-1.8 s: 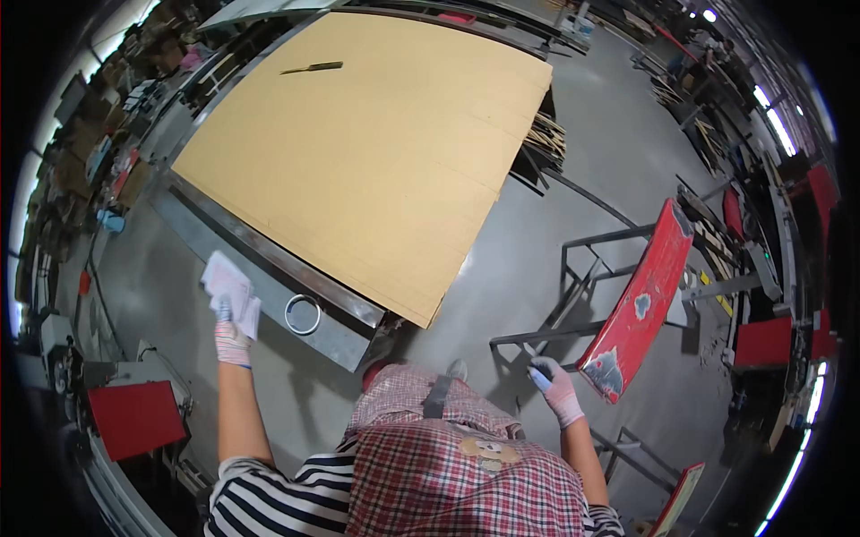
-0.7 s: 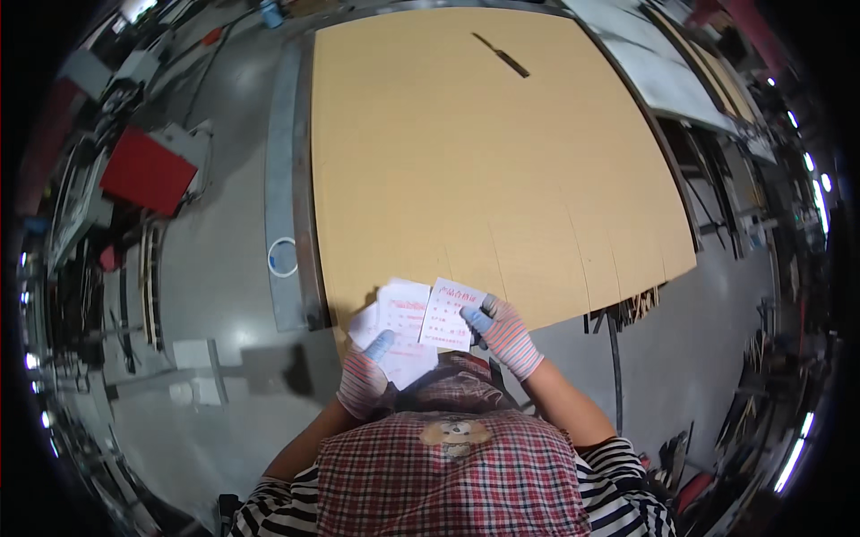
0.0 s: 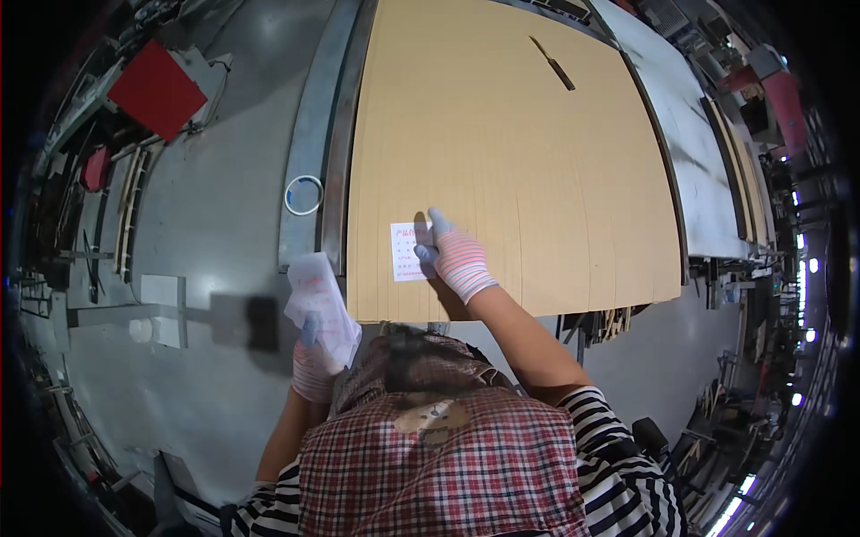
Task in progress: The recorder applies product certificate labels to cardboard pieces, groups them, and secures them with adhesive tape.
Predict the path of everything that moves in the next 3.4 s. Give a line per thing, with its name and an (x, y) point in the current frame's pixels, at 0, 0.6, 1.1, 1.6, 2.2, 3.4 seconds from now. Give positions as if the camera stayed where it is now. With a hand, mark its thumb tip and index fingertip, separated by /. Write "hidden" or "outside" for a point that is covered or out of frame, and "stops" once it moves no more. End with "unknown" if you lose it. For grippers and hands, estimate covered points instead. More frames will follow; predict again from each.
stack of certificate labels: (320, 309) (352, 277) (388, 278) (400, 269) (426, 265) (548, 303)
white certificate label: hidden (397, 285) (447, 244) (493, 282) stops
white certificate label: hidden hidden hidden (431, 272) (489, 274) (489, 274)
left hand: (310, 318)/(332, 304) (352, 286)/(363, 264) (383, 282)/(395, 261) (407, 272)/(415, 256) (434, 281)/(438, 256) (556, 301)/(555, 285)
right hand: (425, 253)/(436, 217) (403, 271)/(411, 264) (450, 253)/(478, 226) (455, 266)/(458, 272) (463, 276)/(483, 266) (569, 288)/(565, 290)

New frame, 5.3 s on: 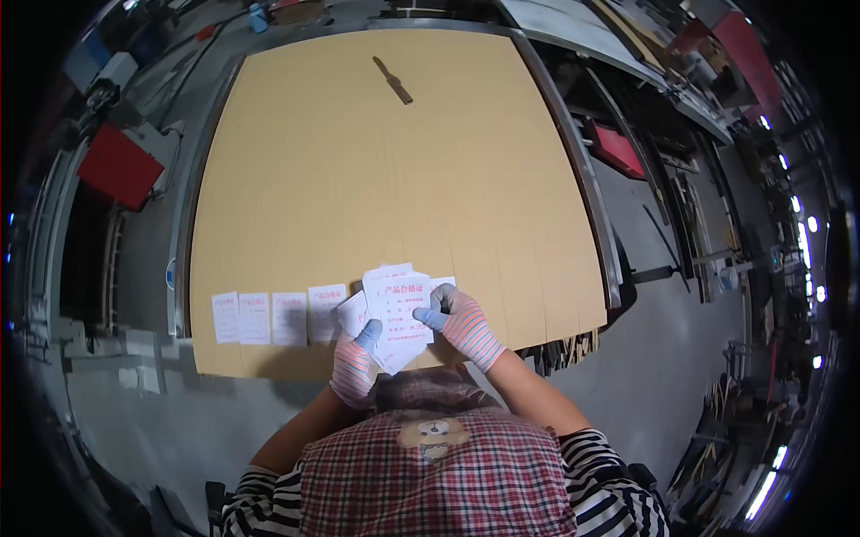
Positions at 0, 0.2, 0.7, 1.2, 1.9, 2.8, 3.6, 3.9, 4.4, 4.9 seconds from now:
stack of certificate labels: (376, 320) (419, 323) (460, 326) (453, 304) (461, 293) (465, 280) (485, 270) (486, 271) (306, 272) (148, 294)
white certificate label: (404, 306) (441, 307) (460, 259) stops
white certificate label: hidden hidden hidden (504, 280) (509, 245) stops
white certificate label: hidden hidden hidden hidden (491, 275) (505, 265) (525, 294) stops
white certificate label: hidden hidden hidden hidden hidden hidden (523, 258) (569, 246) (571, 283) (571, 283)
long dark knife: (392, 81) (392, 81) (392, 81) (392, 81) (392, 81) (392, 81) (392, 81) (392, 81) (392, 81) (433, 92)
left hand: (373, 320)/(383, 293) (423, 334)/(418, 303) (458, 338)/(456, 317) (446, 308)/(449, 287) (462, 288)/(465, 269) (468, 278)/(459, 257) (483, 278)/(473, 256) (487, 281)/(481, 261) (305, 281)/(312, 263) (158, 295)/(156, 280)
right hand: (413, 315)/(430, 308) (461, 305)/(465, 309) (492, 314)/(496, 293) (516, 275)/(510, 278) (490, 282)/(487, 280) (509, 276)/(507, 247) (538, 262)/(556, 236) (560, 261)/(570, 235) (465, 154)/(468, 140) (450, 122)/(446, 115)

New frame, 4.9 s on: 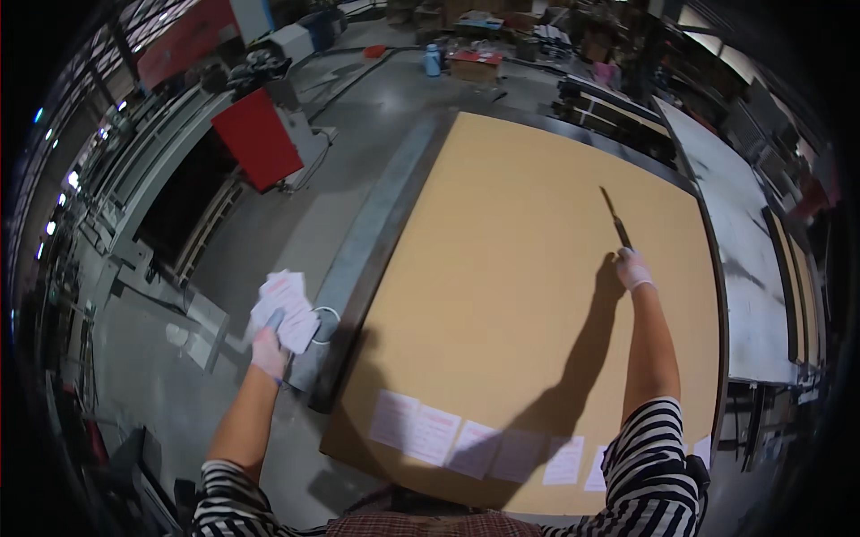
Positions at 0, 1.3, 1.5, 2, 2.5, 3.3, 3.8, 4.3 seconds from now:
stack of certificate labels: (284, 310) (331, 233) stops
white certificate label: (394, 419) (394, 419) (394, 419) (394, 419) (394, 419) (394, 419) (394, 419) (376, 349)
white certificate label: (474, 448) (474, 448) (474, 448) (474, 448) (474, 448) (474, 448) (446, 401) (447, 411)
long dark knife: (617, 223) (378, 303) hidden hidden hidden hidden hidden hidden
roll of white tape: (322, 325) (322, 325) (277, 363) outside hidden hidden outside (320, 536)
worn red-topped metal stool: hidden hidden hidden outside outside (332, 509) outside outside
left hand: (299, 319)/(299, 301) (319, 402)/(321, 382) (310, 394)/(309, 378) (287, 428)/(301, 410) (291, 487)/(302, 482) (331, 446)/(341, 433) (400, 410)/(423, 393) (352, 392)/(378, 380)
right hand: (629, 264)/(627, 255) (340, 346)/(351, 339) (311, 361)/(333, 345) outside outside (354, 536)/outside (300, 511)/(322, 504) (361, 428)/(381, 424)

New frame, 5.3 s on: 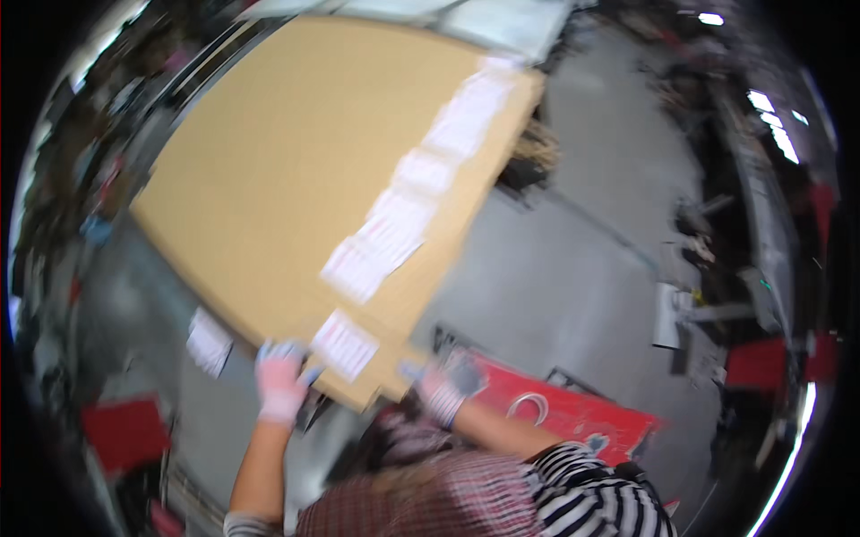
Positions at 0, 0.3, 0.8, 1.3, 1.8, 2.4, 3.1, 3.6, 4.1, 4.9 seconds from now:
white certificate label: (344, 345) (388, 376) (389, 387) (388, 372) (388, 372) (388, 372) (388, 372) (388, 372) (388, 372) (563, 463)
roll of white tape: (528, 411) (528, 411) (520, 420) (519, 434) (445, 415) (439, 337) (406, 370) (431, 349) (447, 309) (495, 361)
bundle of long cardboard strips: (255, 275) (279, 293) (269, 314) (291, 332) (291, 332) (291, 316) (269, 301) (269, 298) (267, 310) (414, 389)
left hand: (318, 370)/(306, 357) (309, 372)/(298, 357) (395, 425)/(395, 382) (512, 450)/(494, 419) (444, 435)/(431, 445) (418, 377)/(411, 363) (413, 381)/(396, 368) (450, 387)/(434, 365) (441, 393)/(432, 382) (488, 431)/(470, 428)
right hand: (402, 366)/(404, 358) (439, 390)/(435, 370) (485, 440)/(492, 410) (522, 450)/(509, 433) (466, 420)/(460, 408) (428, 407)/(424, 367) (419, 396)/(416, 354) (425, 353)/(421, 349) (445, 316)/(442, 307) (503, 388)/(486, 382)

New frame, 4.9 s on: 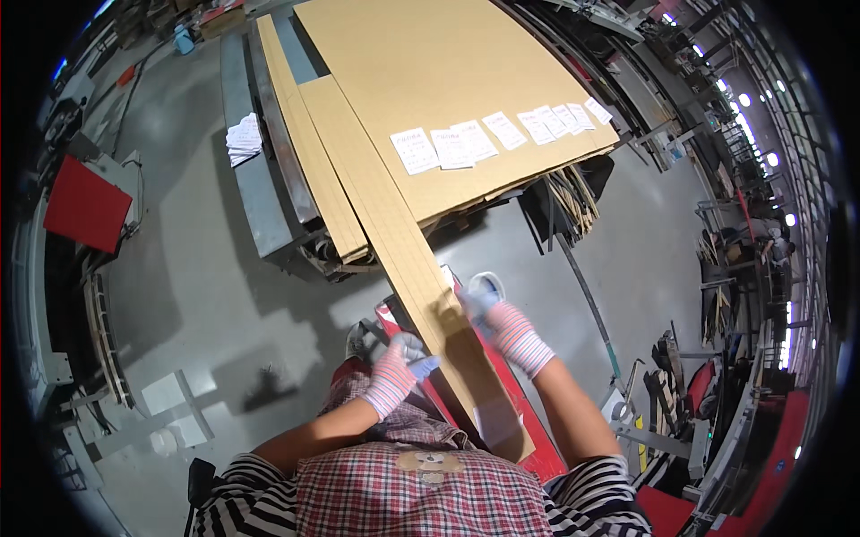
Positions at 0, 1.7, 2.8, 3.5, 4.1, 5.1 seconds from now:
white certificate label: (497, 423) (547, 524) stops
roll of white tape: (484, 291) (410, 252) (477, 306) (427, 293) (447, 272) hidden
bundle of long cardboard strips: (407, 262) (399, 227) (452, 349) (458, 362) (469, 363) (474, 388)
left hand: (436, 358)/(421, 347) (414, 273)/(403, 258) (423, 336)/(411, 331) (403, 311)/(394, 313) (416, 285)/(420, 273) (417, 289)/(414, 273)
right hand: (475, 323)/(463, 308) (415, 262)/(413, 246) (470, 309)/(472, 304) (429, 298)/(401, 281) (401, 311)/(421, 272) (421, 269)/(420, 265)

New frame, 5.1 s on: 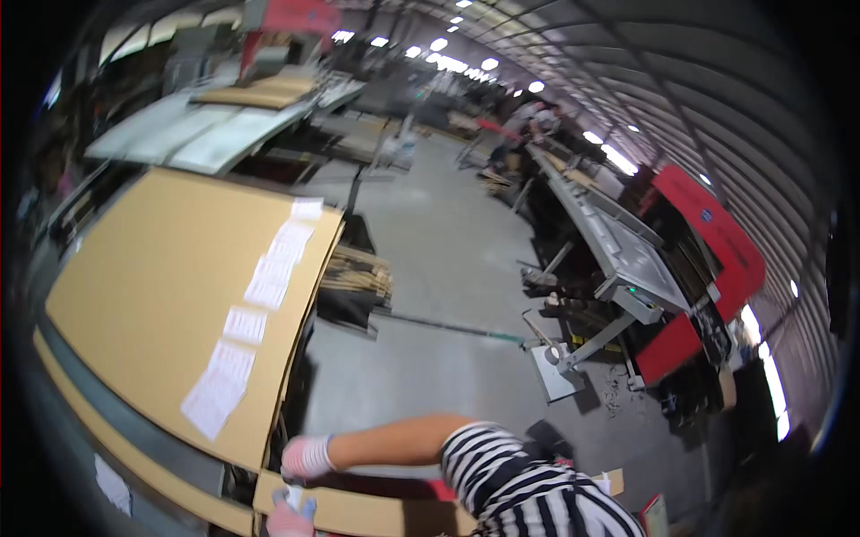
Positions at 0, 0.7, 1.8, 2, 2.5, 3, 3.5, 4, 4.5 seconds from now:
bundle of long cardboard strips: (423, 516) (530, 502) hidden hidden hidden hidden hidden hidden hidden
left hand: (312, 505)/(299, 495) (391, 500)/(383, 483) outside unknown
right hand: (301, 482)/(297, 479) (410, 488)/(395, 471) unknown

